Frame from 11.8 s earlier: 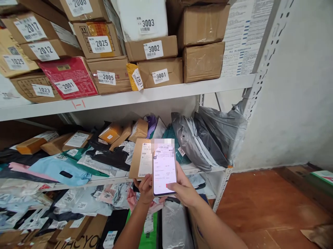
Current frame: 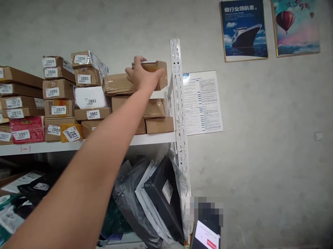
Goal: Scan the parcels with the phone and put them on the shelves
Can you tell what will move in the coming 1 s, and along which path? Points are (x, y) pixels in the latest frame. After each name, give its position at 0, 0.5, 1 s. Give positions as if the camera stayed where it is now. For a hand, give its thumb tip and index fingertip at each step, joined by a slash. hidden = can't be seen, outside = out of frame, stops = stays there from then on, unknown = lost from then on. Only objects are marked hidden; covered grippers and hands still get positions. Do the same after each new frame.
small brown cardboard parcel: (151, 73) (150, 88) (152, 92)
left hand: (158, 74)/(146, 63) (168, 89)/(158, 76) (175, 123)/(175, 116)

